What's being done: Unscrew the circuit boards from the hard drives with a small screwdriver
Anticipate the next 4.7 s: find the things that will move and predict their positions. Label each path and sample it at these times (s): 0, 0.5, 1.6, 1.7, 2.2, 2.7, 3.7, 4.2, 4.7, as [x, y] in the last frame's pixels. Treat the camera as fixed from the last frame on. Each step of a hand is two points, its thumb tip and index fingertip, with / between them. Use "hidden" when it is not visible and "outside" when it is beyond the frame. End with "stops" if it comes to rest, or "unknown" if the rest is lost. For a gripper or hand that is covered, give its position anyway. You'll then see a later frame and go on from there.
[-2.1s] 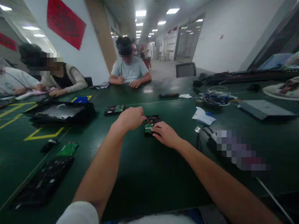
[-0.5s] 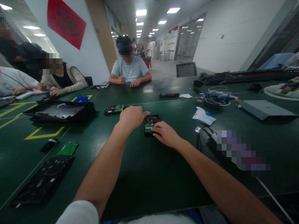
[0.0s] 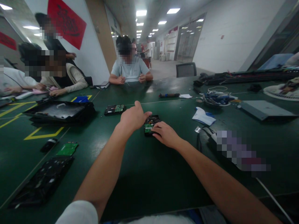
left hand: [149, 112]/[138, 109] [149, 116]/[143, 116] [146, 116]/[148, 115] [149, 113]/[144, 114] [146, 122]/[144, 116] [146, 117]/[144, 115] [147, 114]/[141, 114] [147, 113]/[141, 115] [149, 113]/[142, 116]

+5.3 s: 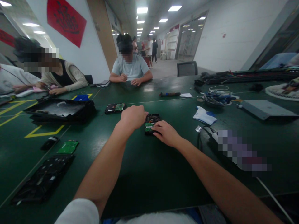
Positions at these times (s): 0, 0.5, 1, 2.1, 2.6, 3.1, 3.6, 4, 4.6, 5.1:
left hand: [147, 113]/[142, 115] [147, 112]/[140, 116] [151, 114]/[142, 111] [148, 115]/[151, 112] [148, 112]/[144, 112] [152, 110]/[144, 114] [146, 112]/[144, 114] [146, 117]/[144, 115] [147, 119]/[150, 116] [144, 121]/[147, 116]

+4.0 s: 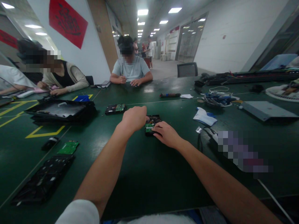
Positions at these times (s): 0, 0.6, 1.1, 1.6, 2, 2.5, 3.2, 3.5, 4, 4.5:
left hand: [147, 118]/[144, 115] [148, 120]/[151, 117] [145, 121]/[147, 117] [149, 113]/[145, 118] [148, 116]/[146, 115] [149, 121]/[149, 116] [150, 114]/[142, 115] [150, 121]/[150, 117] [147, 115]/[143, 117] [153, 113]/[146, 114]

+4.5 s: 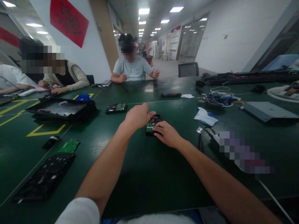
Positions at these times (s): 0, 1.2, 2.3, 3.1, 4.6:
left hand: [153, 113]/[147, 113] [148, 99]/[146, 108] [151, 97]/[149, 109] [151, 100]/[151, 104] [153, 104]/[151, 112]

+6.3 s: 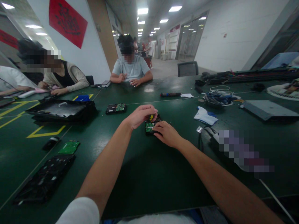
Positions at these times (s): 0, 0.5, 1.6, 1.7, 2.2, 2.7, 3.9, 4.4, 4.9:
small yellow and black screwdriver: [151, 117] [149, 115] [141, 113] [141, 113] [146, 114] [146, 111] [146, 113] [145, 112] [144, 111]
left hand: [158, 111]/[154, 115] [155, 103]/[152, 114] [148, 101]/[145, 109] [148, 100]/[147, 108] [155, 102]/[151, 106] [141, 92]/[150, 111] [150, 98]/[151, 107] [149, 98]/[147, 108] [144, 96]/[146, 108]

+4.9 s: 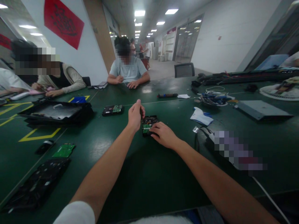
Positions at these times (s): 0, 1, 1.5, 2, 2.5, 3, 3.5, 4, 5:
small yellow and black screwdriver: [141, 113] [140, 109] [141, 111] [143, 112] [141, 111] [140, 110] [142, 113] [141, 113] [148, 114]
left hand: [141, 97]/[143, 110] [142, 99]/[141, 106] [132, 99]/[143, 111] [135, 99]/[145, 111] [132, 99]/[144, 110] [128, 98]/[143, 109] [130, 98]/[142, 111] [131, 98]/[142, 111] [150, 98]/[152, 114]
right hand: [152, 135]/[149, 132] [152, 134]/[150, 131] [152, 133]/[152, 131] [169, 122]/[166, 120] [173, 123]/[171, 123] [169, 124]/[169, 125] [151, 129]/[149, 130] [150, 130]/[149, 131] [152, 125]/[149, 130]

